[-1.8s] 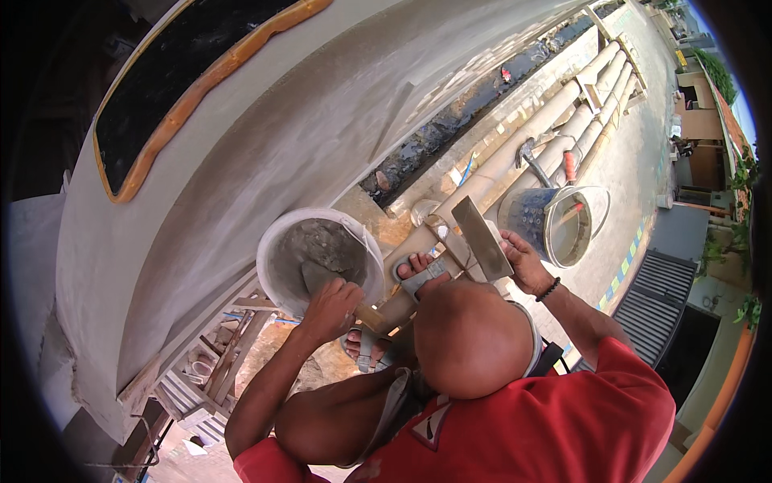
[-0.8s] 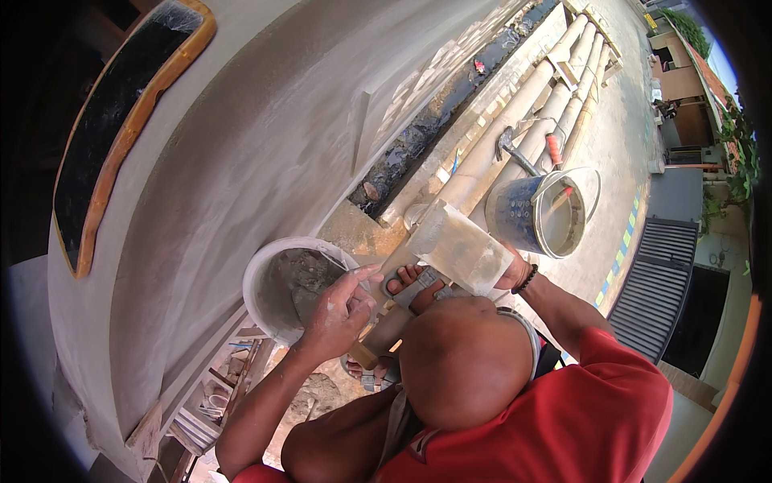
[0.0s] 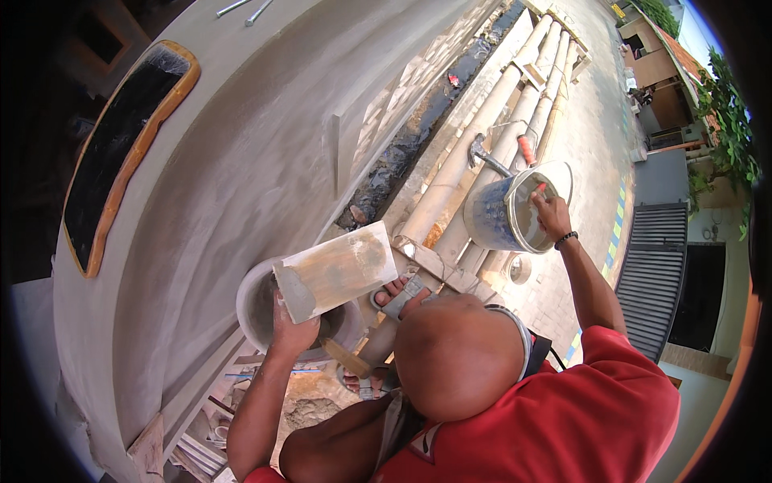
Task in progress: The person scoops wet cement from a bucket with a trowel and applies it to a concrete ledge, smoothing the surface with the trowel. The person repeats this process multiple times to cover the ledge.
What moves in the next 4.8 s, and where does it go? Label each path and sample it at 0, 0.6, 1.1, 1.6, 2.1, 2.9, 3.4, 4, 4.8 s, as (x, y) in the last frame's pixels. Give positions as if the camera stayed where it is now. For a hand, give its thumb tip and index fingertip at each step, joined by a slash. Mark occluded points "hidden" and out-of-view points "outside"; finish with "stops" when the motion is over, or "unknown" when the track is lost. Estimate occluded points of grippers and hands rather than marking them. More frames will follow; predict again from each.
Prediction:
rectangular plastering float: (335, 272) (284, 353) (265, 380) (276, 373) (271, 353) (265, 371) (297, 336) (322, 330) (329, 313)
paintbrush with red-tipped handle: (537, 194) (562, 210) (360, 276) (347, 268) (560, 199) (339, 285) (579, 198) (543, 204) hidden
left hand: (317, 299)/(305, 276) (282, 381)/(271, 369) (274, 402)/(249, 386) (286, 396)/(273, 389) (278, 370)/(267, 362) (275, 387)/(266, 377) (299, 371)/(298, 363) (324, 353)/(311, 337) (324, 338)/(317, 325)
right hand: (534, 192)/(539, 210) (599, 204)/(592, 203) (409, 267)/(402, 252) (384, 259)/(374, 248) (585, 185)/(581, 184) (373, 271)/(366, 264) (617, 185)/(609, 179) (545, 161)/(549, 136) (326, 281)/(317, 300)

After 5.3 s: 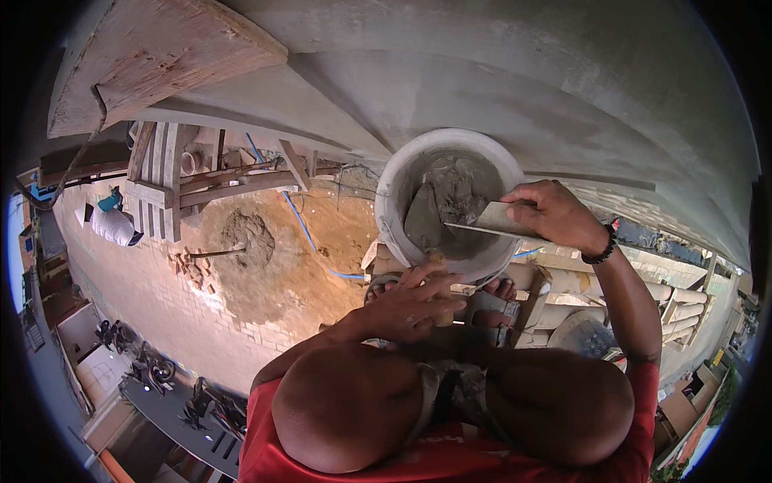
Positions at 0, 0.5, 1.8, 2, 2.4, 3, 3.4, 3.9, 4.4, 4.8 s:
rectangular plastering float: (498, 223) (480, 222) (492, 186) (479, 178) (460, 184) (457, 193) (459, 208) (499, 213) (662, 195) hidden
wooden-handled pointed trowel: (434, 251) (424, 240) (430, 225) (426, 213) (428, 221) (431, 227) (430, 226) (430, 238) (415, 244) (415, 244)
left hand: (431, 313)/(457, 300) (430, 286)/(424, 270) (435, 251)/(423, 228) (432, 239)/(417, 216) (434, 249)/(417, 230) (439, 256)/(420, 238) (439, 258)/(419, 243) (442, 292)/(422, 254) (191, 229)/(127, 222) (103, 145)/(93, 129)
right hand: (513, 211)/(508, 202) (479, 206)/(487, 207) (507, 171)/(509, 169) (492, 165)/(497, 169) (473, 174)/(479, 175) (470, 177)/(472, 182) (471, 187)/(471, 195) (526, 202)/(508, 194) (732, 239)/(662, 129) unknown

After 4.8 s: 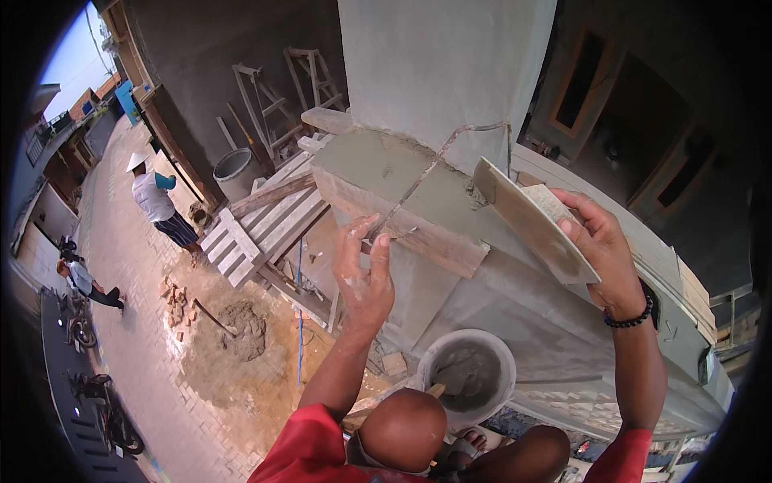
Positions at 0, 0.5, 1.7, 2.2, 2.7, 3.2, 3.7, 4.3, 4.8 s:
rectangular plastering float: (536, 220) (460, 177) (440, 196) (476, 217) (430, 183) (403, 171) (448, 200) (547, 262) (433, 187)
left hand: (383, 237)/(374, 219) (403, 244)/(363, 219) (457, 256)/(396, 225) (459, 255)/(395, 224) unknown
right hand: (561, 221)/(546, 197) (481, 180)/(475, 149) (469, 197)/(458, 173) (506, 226)/(492, 193) (468, 197)/(453, 164) (427, 169)/(416, 144) (478, 201)/(469, 176) (579, 266)/(568, 233) (468, 192)/(453, 164)

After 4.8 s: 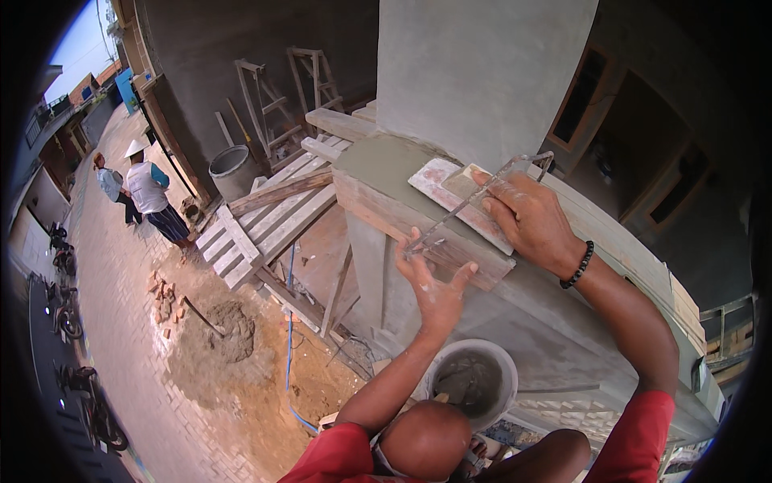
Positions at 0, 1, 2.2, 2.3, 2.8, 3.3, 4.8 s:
rectangular plastering float: (461, 199) (587, 254) (565, 275) (591, 299) (506, 391) (488, 392) (466, 402)
wooden-handled pointed trowel: (442, 396) (442, 396) (442, 396) (442, 396) (442, 396) (445, 396) (455, 356)
left hand: (475, 266)/(411, 231) (474, 265)/(410, 232) (472, 265)/(408, 232) (470, 265)/(405, 232) (461, 261)/(393, 230) (425, 423)/(434, 392) (452, 366)/(443, 357)
right hand: (495, 207)/(482, 177) (612, 258)/(603, 227) (593, 269)/(579, 246) (622, 293)/(611, 269) (525, 383)/(516, 380) (500, 381)/(495, 382) (474, 395)/(470, 395)

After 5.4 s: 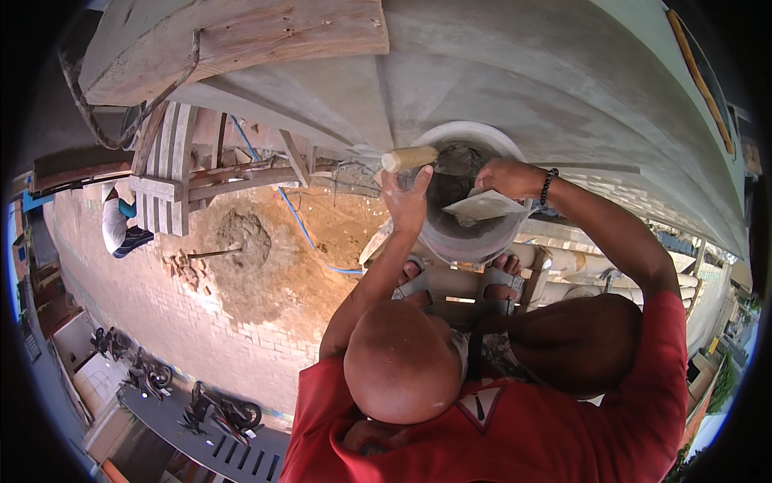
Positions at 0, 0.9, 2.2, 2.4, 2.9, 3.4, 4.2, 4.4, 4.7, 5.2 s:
rectangular plastering float: (484, 205) (478, 202) (530, 203) (559, 195) (669, 155) hidden outside outside outside outside
wooden-handled pointed trowel: (427, 156) (431, 158) (438, 196) (436, 207) (434, 215) stops
left hand: (429, 166)/(413, 158) (436, 168)/(417, 155) (434, 217)/(424, 184) (434, 237)/(425, 197) (339, 199)/(293, 167) (237, 111)/(169, 96) (325, 39)/(189, 51) (332, 35)/(187, 49) (337, 29)/(191, 50) (340, 25)/(192, 48)
right hand: (486, 183)/(481, 191) (482, 189)/(482, 190) (548, 191)/(531, 186) (582, 180)/(560, 172) (732, 218)/(669, 82) unknown

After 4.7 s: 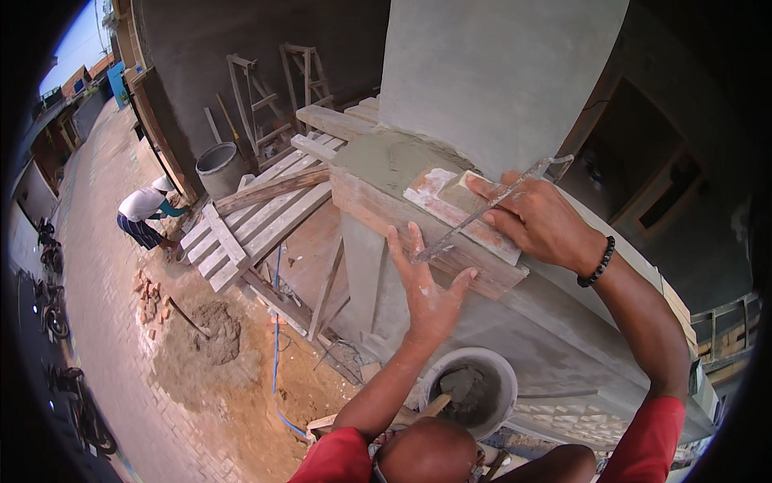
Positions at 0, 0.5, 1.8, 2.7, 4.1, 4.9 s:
rectangular plastering float: (462, 211) (536, 243) (513, 245) (433, 176) (434, 189) (517, 219)
right hand: (493, 216)/(474, 181) (565, 255)/(553, 216) (548, 251)/(535, 222) (460, 169)/(444, 147) (465, 179)/(445, 162) (552, 216)/(543, 189)

